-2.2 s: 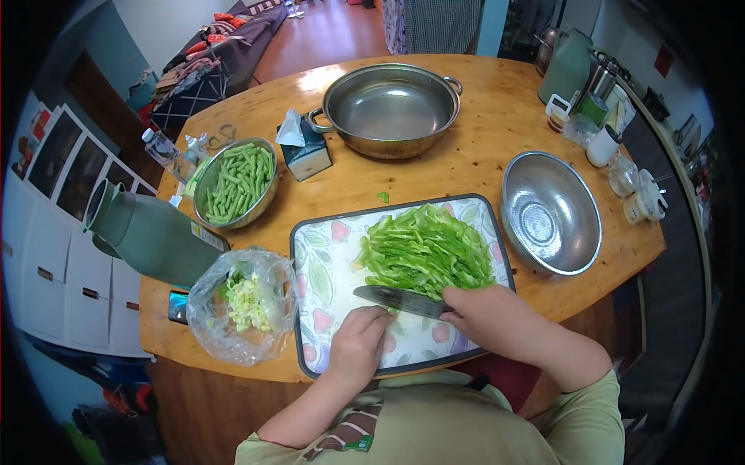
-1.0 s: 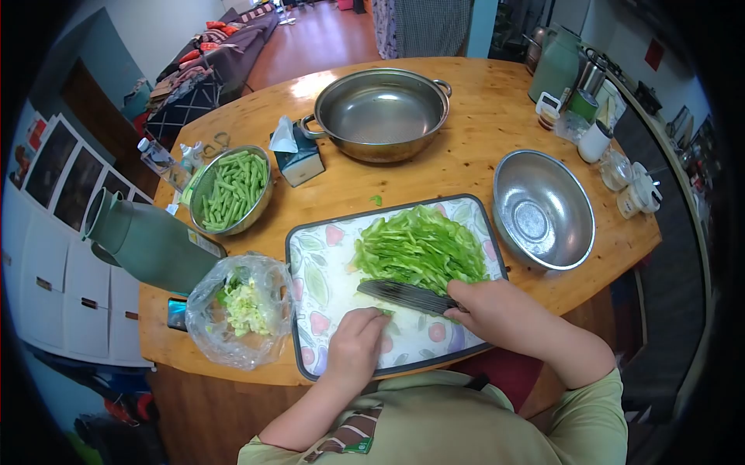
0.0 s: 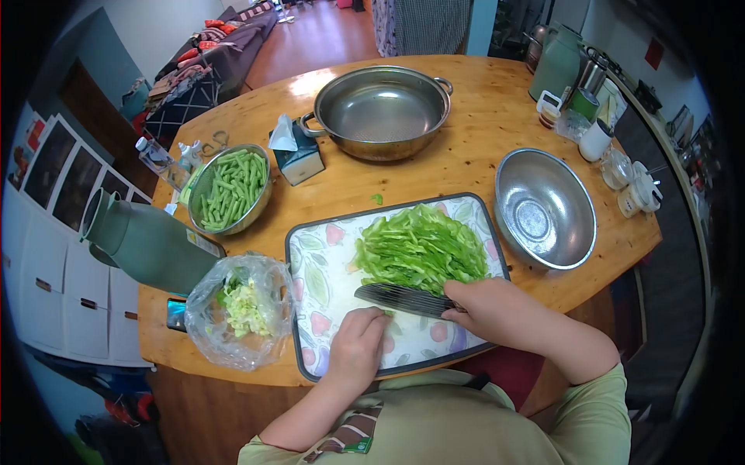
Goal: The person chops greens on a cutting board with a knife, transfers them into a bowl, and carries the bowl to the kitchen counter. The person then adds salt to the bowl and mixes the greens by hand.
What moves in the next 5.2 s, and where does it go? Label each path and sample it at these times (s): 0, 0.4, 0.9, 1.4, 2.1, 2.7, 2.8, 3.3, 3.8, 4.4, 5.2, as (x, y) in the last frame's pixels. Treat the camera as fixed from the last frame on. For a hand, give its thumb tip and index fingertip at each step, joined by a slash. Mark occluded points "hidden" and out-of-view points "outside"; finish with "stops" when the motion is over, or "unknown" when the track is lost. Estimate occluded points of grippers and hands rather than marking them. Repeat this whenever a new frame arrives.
kitchen knife with dark ridged blade: (410, 301) (413, 309) (398, 300) (415, 307) (400, 300) (442, 311) (444, 314) (430, 321) (422, 326) (425, 333) (446, 353)
left hand: (380, 335)/(388, 317) (380, 335)/(388, 317) (379, 334)/(387, 316) (377, 333)/(385, 315) (377, 330)/(385, 315) (374, 300)/(369, 290) (407, 315)/(403, 297) (396, 285)/(389, 273) (422, 285)/(412, 246) (423, 281)/(416, 242) (413, 328)/(400, 285)
right hand: (449, 314)/(458, 302) (458, 328)/(468, 315) (437, 317)/(449, 306) (460, 321)/(469, 311) (435, 320)/(450, 306) (501, 307)/(494, 307) (497, 307)/(490, 310) (487, 308)/(484, 314) (466, 320)/(466, 324) (469, 330)/(470, 334) (495, 350)/(492, 356)

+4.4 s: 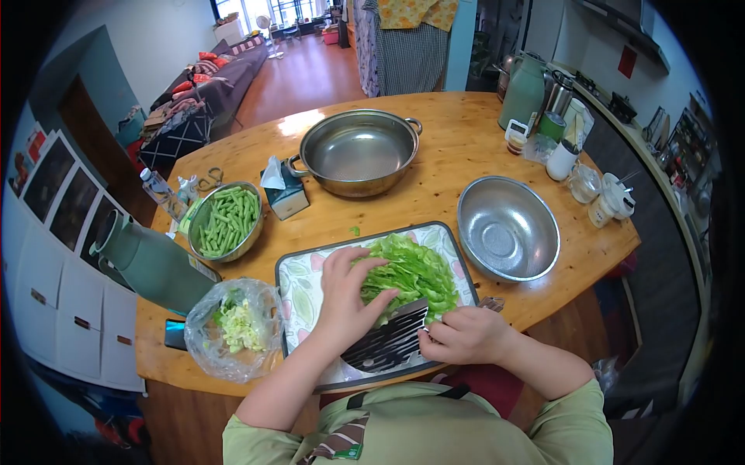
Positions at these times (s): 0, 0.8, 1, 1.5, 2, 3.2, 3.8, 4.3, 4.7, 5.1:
kitchen knife with dark ridged blade: (393, 338) (414, 356) (418, 364) (425, 355) (435, 293) (435, 209) (473, 237) (536, 195) (516, 217) (471, 253)
left hand: (391, 296)/(382, 263) (386, 337)/(371, 299) (385, 333)/(368, 299) (392, 335)/(375, 297) (370, 271)/(360, 251) (351, 226)/(345, 218) (410, 288)/(371, 258) (480, 250)/(455, 235) (462, 246)/(435, 230) (424, 289)/(371, 274)
right hand: (433, 334)/(433, 338) (460, 352)/(455, 356) (463, 362)/(458, 366) (471, 357)/(466, 360) (484, 302)/(484, 294) (461, 233)/(466, 221) (504, 264)/(503, 248) (558, 222)/(559, 210) (541, 242)/(541, 232) (502, 286)/(501, 265)

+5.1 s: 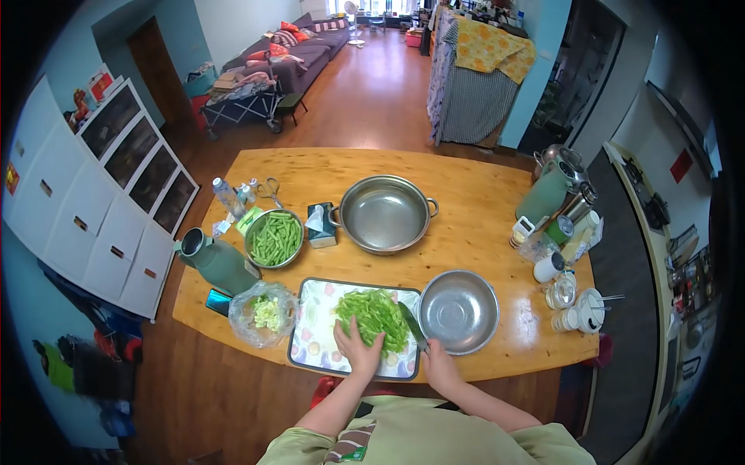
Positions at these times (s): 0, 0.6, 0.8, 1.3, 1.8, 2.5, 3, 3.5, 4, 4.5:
kitchen knife with dark ridged blade: (414, 328) (407, 330) (403, 335) (405, 339) (417, 339) (480, 332) (486, 320) (481, 327) (492, 323) (489, 324)
pile of sliced green peppers: (372, 319) (367, 314) (365, 314) (371, 315) (378, 315) (461, 302) (458, 303) stops
left hand: (382, 335)/(354, 317) (397, 326)/(372, 305) (394, 326)/(375, 309) (395, 331)/(385, 317) (407, 329)/(399, 315) (476, 318)/(476, 301) (472, 319)/(469, 296) (482, 325)/(488, 306) (467, 315)/(478, 298) (458, 315)/(474, 289)
right hand: (423, 355)/(430, 342) (410, 346)/(415, 348) (405, 348)/(408, 354) (407, 351)/(409, 357) (418, 353)/(420, 356) (477, 345)/(477, 351) (481, 341)/(483, 344) (478, 342)/(478, 348) (489, 342)/(489, 349) (486, 344)/(487, 347)

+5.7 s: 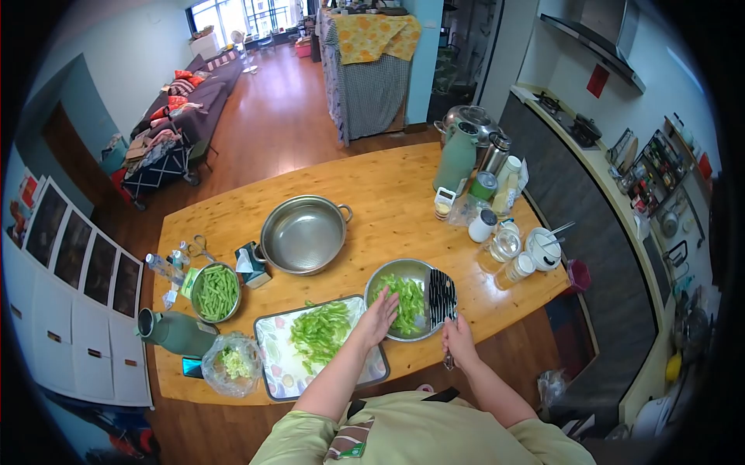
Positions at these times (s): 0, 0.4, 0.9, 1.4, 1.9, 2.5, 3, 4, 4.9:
kitchen knife with dark ridged blade: (442, 301) (397, 324) (351, 324) (341, 316) (347, 305) (347, 324) (373, 340) (365, 355) (425, 315)
left hand: (384, 293)/(388, 287) (350, 324)/(354, 324) (308, 342)/(295, 330) (297, 308)/(297, 303) (312, 308)/(316, 301) (337, 357)/(313, 330) (354, 360)/(313, 341) (358, 344)/(345, 336) (421, 299)/(414, 291)
right hand: (445, 319)/(446, 323) (408, 342)/(410, 340) (362, 343)/(363, 333) (355, 336)/(358, 325) (354, 322)/(359, 311) (364, 347)/(364, 335) (382, 361)/(385, 351) (367, 369)/(369, 369) (419, 331)/(421, 332)

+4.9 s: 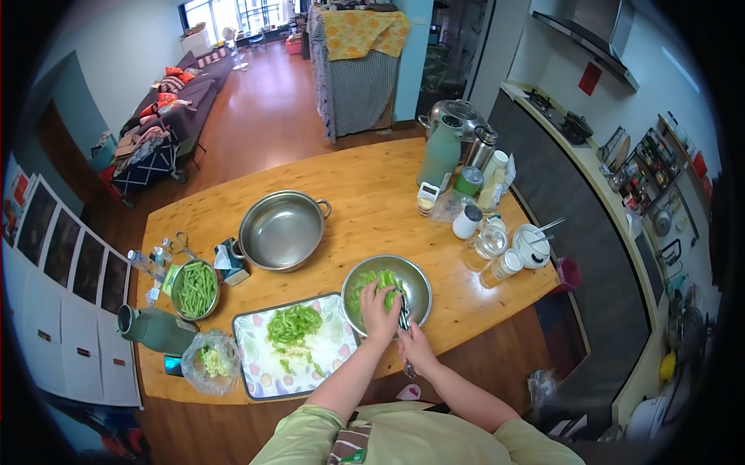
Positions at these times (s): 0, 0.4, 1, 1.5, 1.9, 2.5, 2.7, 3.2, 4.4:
kitchen knife with dark ridged blade: (403, 314) (410, 305) (409, 299) (337, 311) (323, 319) (321, 333) (324, 336) (353, 321) (421, 298)
left hand: (398, 297)/(391, 289) (388, 295)/(383, 286) (386, 312)/(386, 282) (302, 329)/(286, 314) (296, 330)/(270, 313) (311, 321)/(293, 309) (313, 323)/(299, 313) (342, 311)/(331, 298) (401, 300)/(397, 285)
right hand: (397, 331)/(399, 331) (411, 324)/(414, 328) (413, 321)/(420, 315) (349, 334)/(355, 327) (332, 341)/(338, 330) (325, 342)/(330, 344) (325, 347)/(330, 348) (353, 341)/(357, 342) (424, 321)/(427, 320)

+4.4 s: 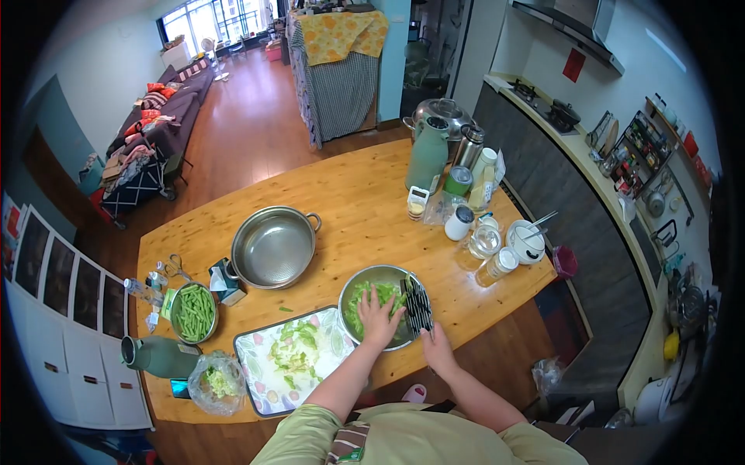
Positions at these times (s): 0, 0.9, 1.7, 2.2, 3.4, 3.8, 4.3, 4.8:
kitchen knife with dark ridged blade: (418, 307) (421, 316) (396, 316) (364, 314) (391, 292) (357, 321) (316, 334) (301, 339)
left hand: (398, 310)/(392, 295) (390, 308)/(388, 301) (374, 306)/(370, 303) (311, 309)/(308, 308) (352, 313)/(353, 305) (316, 341)/(310, 329) (326, 385)/(285, 363) (326, 391)/(293, 368)
right hand: (422, 330)/(426, 328) (429, 336)/(431, 335) (408, 336)/(411, 334) (379, 334)/(383, 333) (400, 314)/(403, 311) (372, 340)/(375, 335) (337, 354)/(336, 346) (322, 353)/(320, 346)

